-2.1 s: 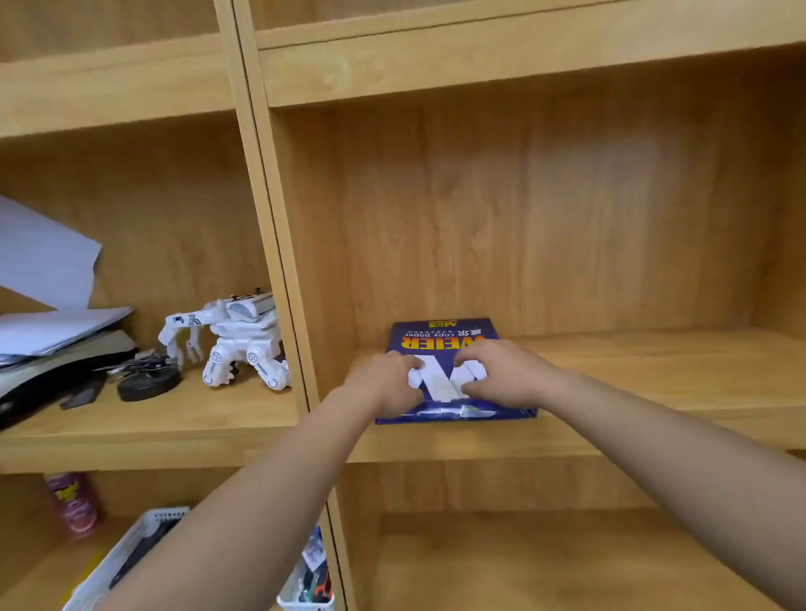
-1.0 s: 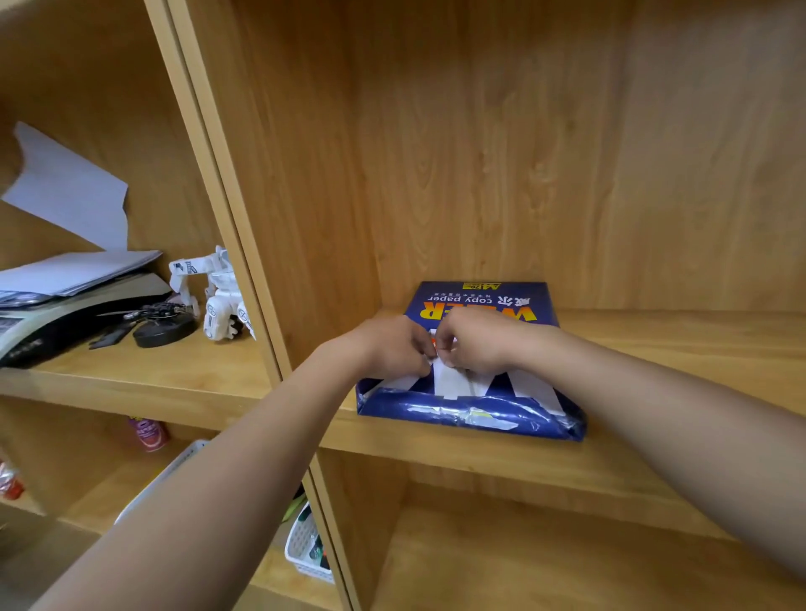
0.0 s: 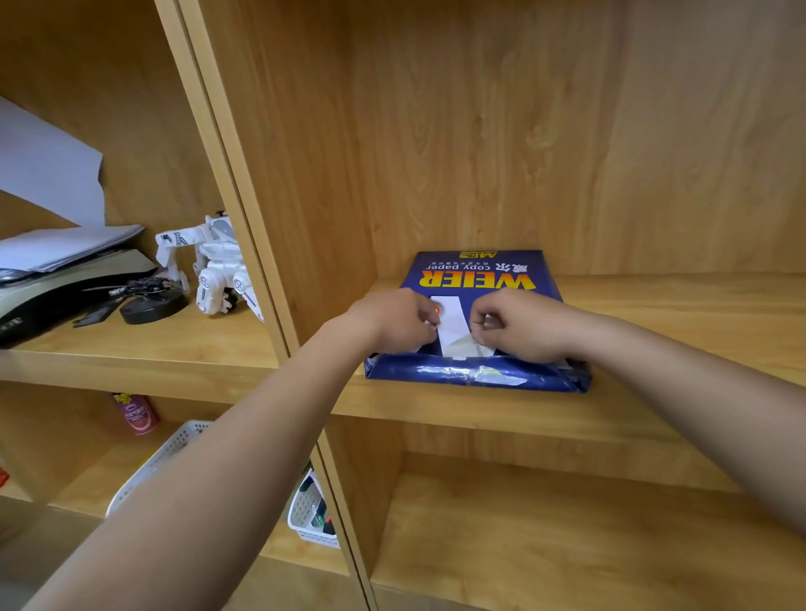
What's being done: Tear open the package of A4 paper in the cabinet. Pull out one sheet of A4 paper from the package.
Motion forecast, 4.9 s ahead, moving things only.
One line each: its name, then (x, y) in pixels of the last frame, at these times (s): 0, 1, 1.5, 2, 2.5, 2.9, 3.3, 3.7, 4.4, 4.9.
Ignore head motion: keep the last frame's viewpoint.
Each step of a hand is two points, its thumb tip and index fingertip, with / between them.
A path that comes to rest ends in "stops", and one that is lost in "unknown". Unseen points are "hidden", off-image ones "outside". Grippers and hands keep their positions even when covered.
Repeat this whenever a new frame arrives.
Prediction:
blue WEIER copy paper package: (479, 314) (448, 309) (441, 310) (442, 311) (436, 313) (439, 321) (440, 324) (437, 329) (454, 318) (467, 314)
left hand: (432, 325)/(440, 318) (425, 327)/(429, 330) (416, 330)/(425, 331) (413, 332)/(425, 325) (408, 330)/(420, 333) (411, 329)/(415, 340) (400, 343)/(409, 321) (397, 403)/(384, 337) (433, 414)/(385, 333) (441, 400)/(388, 334)
right hand: (480, 332)/(482, 342) (469, 333)/(464, 339) (476, 336)/(469, 343) (483, 346)/(474, 359) (481, 363)/(478, 381) (470, 444)/(468, 438) (437, 534)/(463, 469) (445, 589)/(466, 499) (484, 412)/(587, 355) (477, 410)/(596, 373)

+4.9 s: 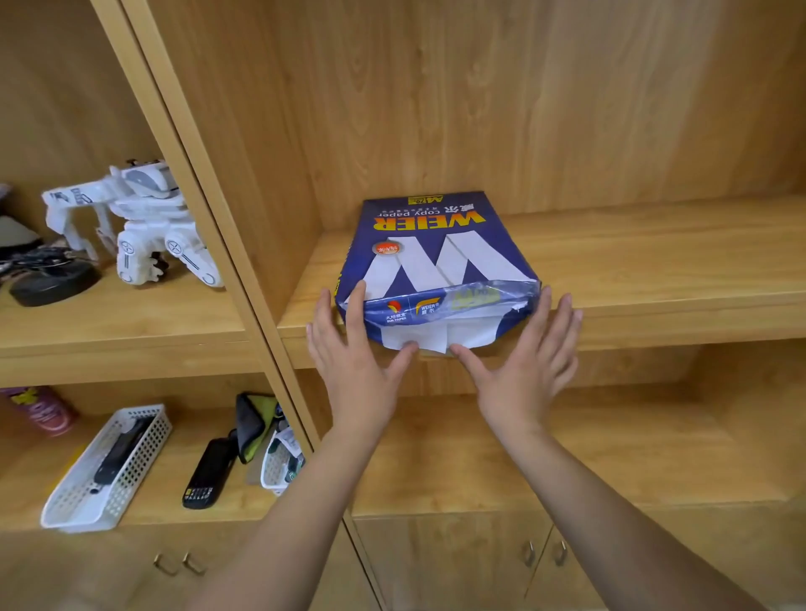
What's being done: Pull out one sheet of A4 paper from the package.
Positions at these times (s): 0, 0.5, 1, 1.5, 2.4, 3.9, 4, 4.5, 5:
blue WEIER copy paper package: (433, 254) (450, 262) (459, 260) stops
left hand: (414, 338)/(359, 281) (400, 340)/(371, 298) (371, 278)/(370, 274) (369, 325)/(350, 261) (359, 329)/(371, 284) (424, 305)/(418, 295) (424, 301)/(419, 295) (428, 305)/(416, 295) (425, 296)/(417, 298)
right hand: (449, 342)/(548, 295) (504, 328)/(543, 271) (530, 301)/(514, 232) (545, 316)/(532, 249) (533, 328)/(513, 291) (475, 298)/(471, 295) (475, 298)/(471, 295) (479, 296)/(474, 298) (483, 293)/(477, 302)

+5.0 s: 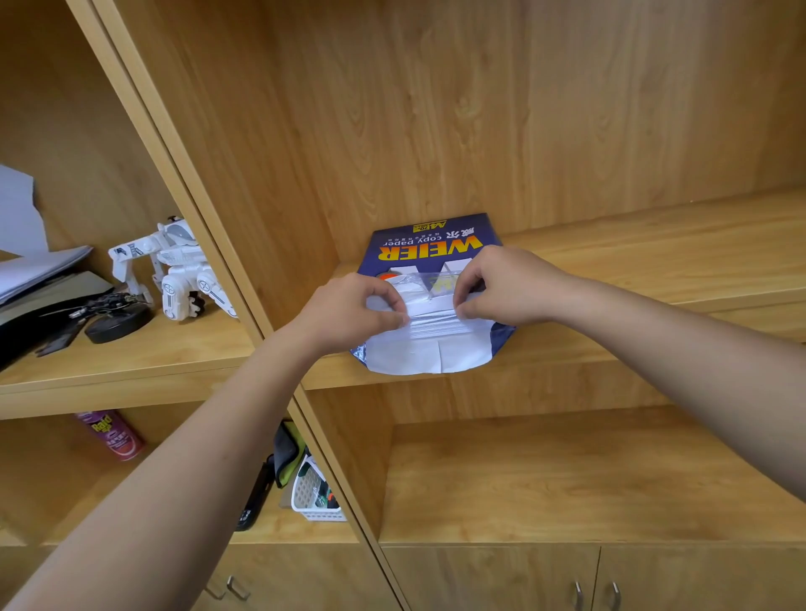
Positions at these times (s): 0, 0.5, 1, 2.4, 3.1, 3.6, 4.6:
blue WEIER copy paper package: (432, 277) (431, 277) (430, 277) (439, 276) (448, 274) (443, 278) (443, 278)
white A4 paper sheet: hidden hidden hidden (407, 321) (405, 359) (395, 388) (407, 446)
left hand: (410, 313)/(404, 316) (412, 313)/(404, 314) (408, 307)/(403, 313) (363, 338)/(339, 273) (360, 333)/(344, 276) (325, 414)/(344, 404) (355, 491)/(363, 430)
right hand: (466, 308)/(460, 316) (471, 299)/(465, 317) (437, 303)/(430, 309) (444, 330)/(442, 335) (438, 397)/(438, 395) (438, 472)/(441, 467) (456, 593)/(463, 552)

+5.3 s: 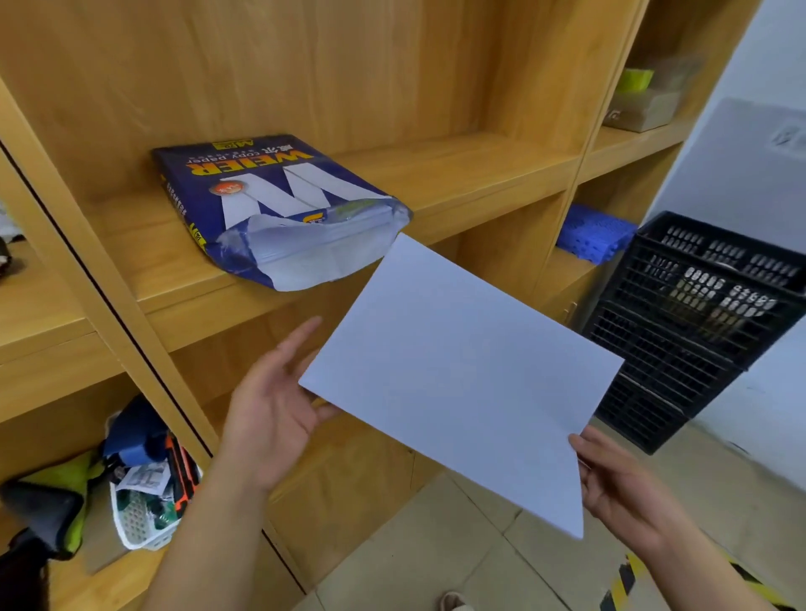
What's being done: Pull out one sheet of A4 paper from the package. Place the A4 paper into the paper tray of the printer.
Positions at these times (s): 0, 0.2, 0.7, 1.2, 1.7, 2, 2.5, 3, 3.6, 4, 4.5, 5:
white A4 paper sheet: (462, 374) (475, 387) (501, 304) (519, 263) (628, 273) (729, 317) outside outside outside outside outside hidden
left hand: (299, 340)/(326, 323) (352, 365)/(359, 324) (393, 319)/(393, 268) (437, 263)/(447, 217) (544, 262)/(543, 227) (635, 290)/(638, 262) (798, 322)/outside outside outside outside outside unknown
right hand: (568, 439)/(544, 418) (582, 442)/(555, 423) (604, 337)/(595, 317) (604, 288)/(601, 270) (712, 313)/(712, 287) outside outside outside outside outside unknown

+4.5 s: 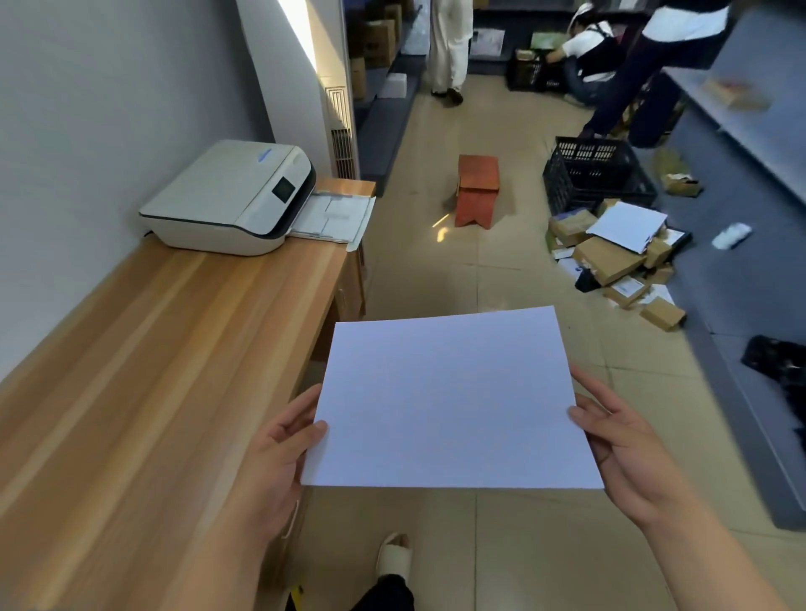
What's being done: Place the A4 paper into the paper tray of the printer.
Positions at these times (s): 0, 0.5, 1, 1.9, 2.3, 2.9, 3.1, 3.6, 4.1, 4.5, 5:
white A4 paper sheet: (450, 398) (470, 267) (452, 213) (379, 208) (370, 215) (372, 221) (373, 220) (365, 212) (360, 210) (356, 215) (349, 215)
left hand: (321, 424)/(326, 390) (383, 272)/(387, 249) (389, 218)/(394, 207) (325, 211)/(330, 206) (318, 219)/(320, 216) (324, 219)/(320, 219) (325, 218)/(320, 217) (358, 227)/(352, 227) (390, 233)/(381, 233) (389, 235)/(381, 240) (379, 231)/(375, 236)
right hand: (568, 414)/(559, 367) (548, 278)/(550, 252) (507, 205)/(503, 188) (420, 206)/(419, 203) (412, 212)/(408, 205) (414, 214)/(409, 219) (414, 215)/(410, 217) (410, 216)/(409, 217) (401, 215)/(399, 218) (401, 207)/(401, 210) (397, 199)/(389, 201)

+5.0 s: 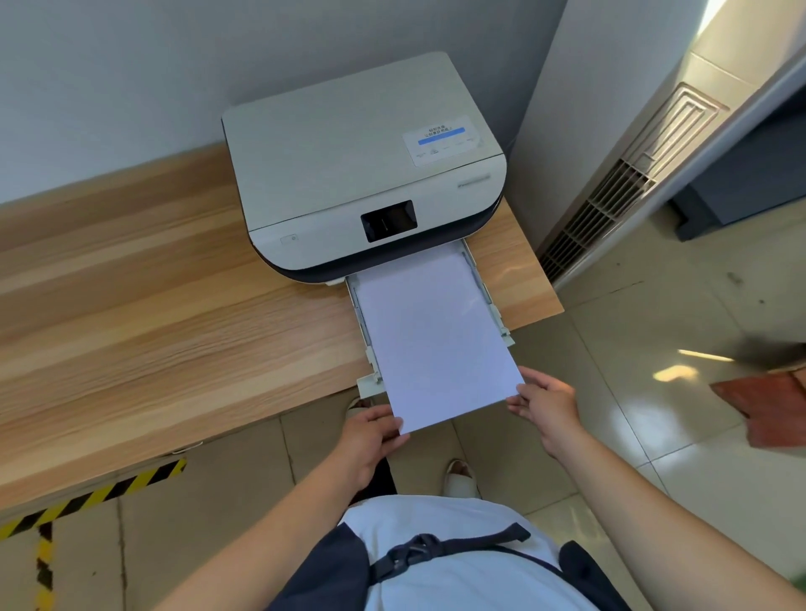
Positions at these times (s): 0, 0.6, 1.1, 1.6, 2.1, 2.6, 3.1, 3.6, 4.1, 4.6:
white A4 paper sheet: (433, 333) (430, 322) (423, 302) stops
left hand: (401, 422)/(402, 411) (392, 416)/(389, 395) (383, 382)/(379, 363) (365, 372)/(366, 351) (394, 412)/(396, 367) (398, 422)/(395, 367) (394, 405)/(407, 360) (368, 346)/(381, 338) (346, 318)/(346, 314) (361, 313)/(352, 307)
right hand: (523, 392)/(519, 373) (516, 388)/(509, 365) (505, 348)/(500, 328) (492, 351)/(502, 326) (476, 376)/(475, 340) (479, 390)/(476, 340) (478, 388)/(450, 343) (476, 361)/(470, 339) (502, 277)/(494, 269) (485, 279)/(480, 267)

